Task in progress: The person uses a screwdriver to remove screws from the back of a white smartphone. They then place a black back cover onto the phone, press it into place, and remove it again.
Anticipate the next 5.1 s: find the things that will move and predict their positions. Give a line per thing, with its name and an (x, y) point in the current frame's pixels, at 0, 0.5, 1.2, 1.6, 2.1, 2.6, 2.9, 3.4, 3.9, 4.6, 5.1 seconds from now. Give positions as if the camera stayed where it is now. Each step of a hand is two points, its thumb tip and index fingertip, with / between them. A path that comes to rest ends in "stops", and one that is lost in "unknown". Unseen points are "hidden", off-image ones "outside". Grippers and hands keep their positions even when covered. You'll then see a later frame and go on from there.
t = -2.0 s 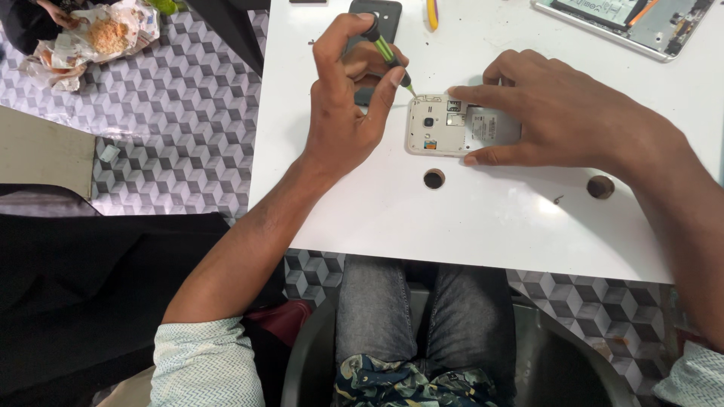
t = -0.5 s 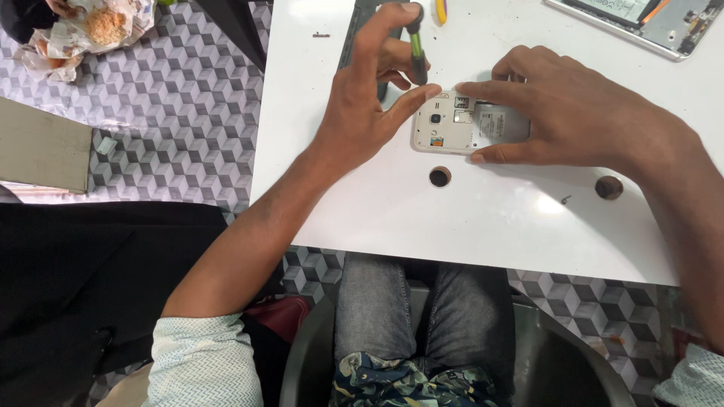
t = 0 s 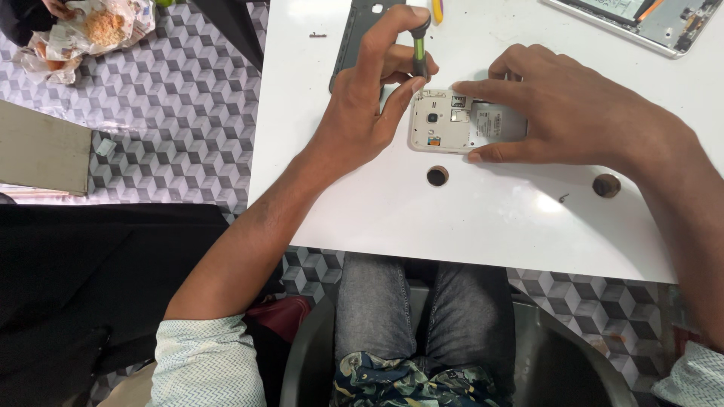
green and black screwdriver: (420, 55) (415, 55) (419, 57) (416, 55) (416, 56) (423, 70) (425, 74) (427, 74) (425, 72) stops
left hand: (422, 81)/(407, 29) (427, 86)/(402, 22) (425, 80)/(408, 29) (424, 84)/(400, 28) (420, 80)/(398, 25) (430, 96)/(407, 37) (432, 100)/(410, 42) (434, 101)/(412, 43) (431, 98)/(408, 41) stops

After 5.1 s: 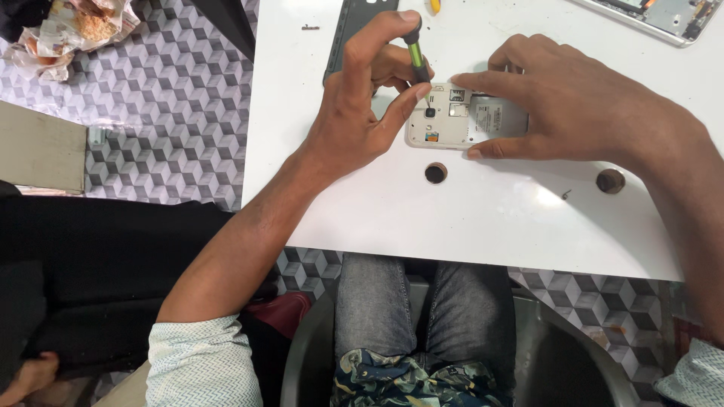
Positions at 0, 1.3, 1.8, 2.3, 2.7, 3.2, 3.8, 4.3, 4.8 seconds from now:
green and black screwdriver: (417, 61) (416, 60) (416, 59) (312, 18) stops
white smartphone: (467, 116) (467, 116) (467, 116) (478, 111) (481, 114) (478, 109) (474, 106) (483, 109) (487, 105)
left hand: (426, 88)/(401, 26) (425, 91)/(401, 26) (422, 83)/(391, 26) (336, 28)/outside (335, 27)/outside (333, 26)/outside (334, 28)/outside (331, 28)/outside (334, 27)/outside
right hand: (474, 158)/(470, 80) (473, 159)/(469, 79) (473, 160)/(467, 80) (473, 151)/(497, 69) (493, 106)/(527, 79) (500, 101)/(532, 108) (508, 75)/(524, 59) (509, 76)/(510, 36) (510, 76)/(494, 53)

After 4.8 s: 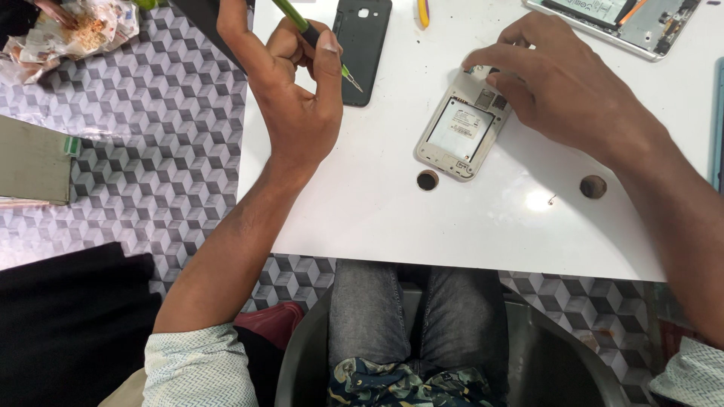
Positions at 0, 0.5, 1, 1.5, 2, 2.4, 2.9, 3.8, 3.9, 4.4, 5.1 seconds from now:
green and black screwdriver: (305, 31) (309, 31) (308, 33) (308, 34) (315, 33) (319, 35) (390, 58) (320, 51) (318, 47) (325, 42) (337, 36)
black phone back cover: (360, 51) (360, 51) (360, 51) (360, 51) (360, 51) (360, 51) (360, 51) (360, 51) (360, 51) (365, 41) (376, 22)
left hand: (327, 36)/outside (330, 38)/outside (329, 37)/outside (329, 39)/outside (334, 39)/(266, 4) (339, 42)/(269, 4) (401, 69)/outside (336, 58)/(316, 56) (330, 58)/(318, 55) (369, 73)/(322, 40) (359, 54)/(348, 21)
right hand: (496, 85)/(480, 63) (494, 85)/(483, 67) (493, 85)/(484, 67) (491, 80)/(480, 69) (554, 24)/(548, 20) (511, 71)/(544, 17) (471, 110)/(487, 31) (529, 46)/(522, 35) (526, 46)/(521, 34) stops

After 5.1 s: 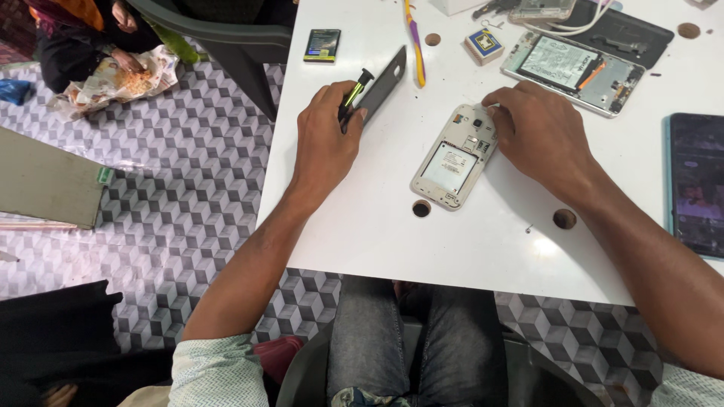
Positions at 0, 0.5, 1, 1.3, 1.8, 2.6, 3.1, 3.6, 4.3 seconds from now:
green and black screwdriver: (350, 99) (433, 182) (399, 127) (382, 120) (382, 110) (384, 120) (388, 127) (395, 115) (396, 114)
black phone back cover: (378, 92) (464, 137) (471, 147) (474, 150) (471, 149) (470, 152) (473, 148) stops
left hand: (366, 113)/(358, 89) (433, 174)/(445, 160) (405, 137)/(413, 117) (383, 127)/(396, 111) (374, 142)/(395, 108) (386, 133)/(393, 107) (392, 144)/(384, 120) (379, 127)/(378, 117) (387, 124)/(378, 96)
right hand: (496, 114)/(490, 104) (490, 92)/(481, 98) (491, 99)/(481, 91) (490, 98)/(479, 92) (486, 100)/(477, 93) (485, 103)/(476, 96) (489, 97)/(478, 90) (493, 90)/(479, 84) (496, 87)/(480, 82)

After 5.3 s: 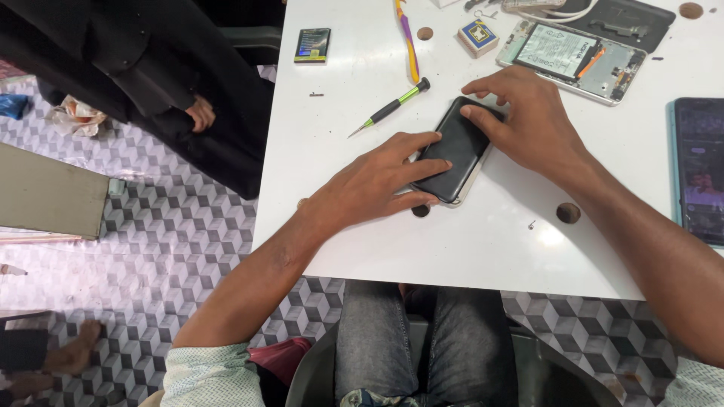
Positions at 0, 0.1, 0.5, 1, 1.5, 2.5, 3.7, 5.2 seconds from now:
white smartphone: (460, 155) (461, 155) (458, 147) (455, 145) (449, 144) (454, 137) (441, 150) (441, 149)
black phone back cover: (458, 149) (458, 149) (454, 142) (451, 140) (444, 140) (447, 134) (441, 145) (437, 141)
left hand: (431, 206)/(447, 169) (430, 206)/(446, 169) (426, 194)/(442, 162) (431, 197)/(437, 153) (423, 191)/(429, 148) (426, 184)/(426, 144) (417, 194)/(412, 142) (421, 197)/(416, 146)
right hand: (466, 113)/(468, 91) (467, 114)/(469, 90) (470, 111)/(475, 89) (474, 108)/(481, 88) (472, 108)/(476, 93) (467, 121)/(473, 91) (475, 170)/(469, 101) (472, 159)/(462, 93)

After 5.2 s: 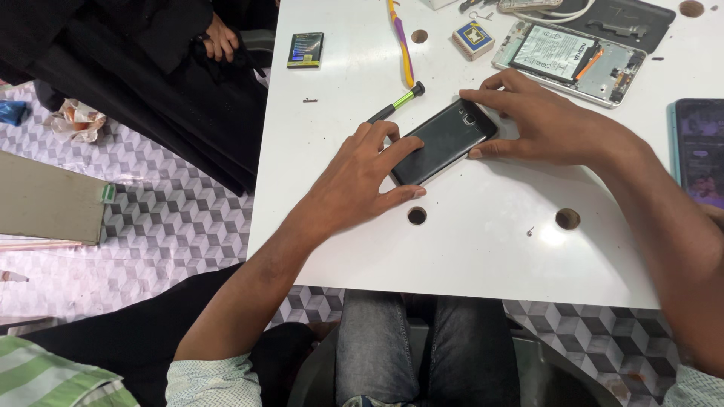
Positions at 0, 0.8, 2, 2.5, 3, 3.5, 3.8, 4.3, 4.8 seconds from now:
green and black screwdriver: (387, 111) (387, 111) (387, 111) (387, 111) (387, 111) (387, 111) (384, 114) (386, 84) (374, 54)
black phone back cover: (439, 142) (436, 141) (449, 155) (451, 135) (443, 129) (450, 123) (471, 116) (498, 37) (488, 52)
left hand: (423, 200)/(417, 147) (420, 197)/(415, 145) (420, 203)/(416, 157) (420, 176)/(413, 150) (413, 155)/(408, 142) (393, 101)/(381, 92) (390, 139)/(367, 122) (380, 103)/(367, 103) (367, 73)/(359, 71)
right hand: (474, 161)/(464, 94) (473, 157)/(464, 92) (485, 176)/(483, 113) (482, 133)/(485, 98) (485, 108)/(484, 96) (494, 111)/(484, 98) (515, 96)/(498, 80) (550, 43)/(548, 38) (539, 69)/(532, 48)

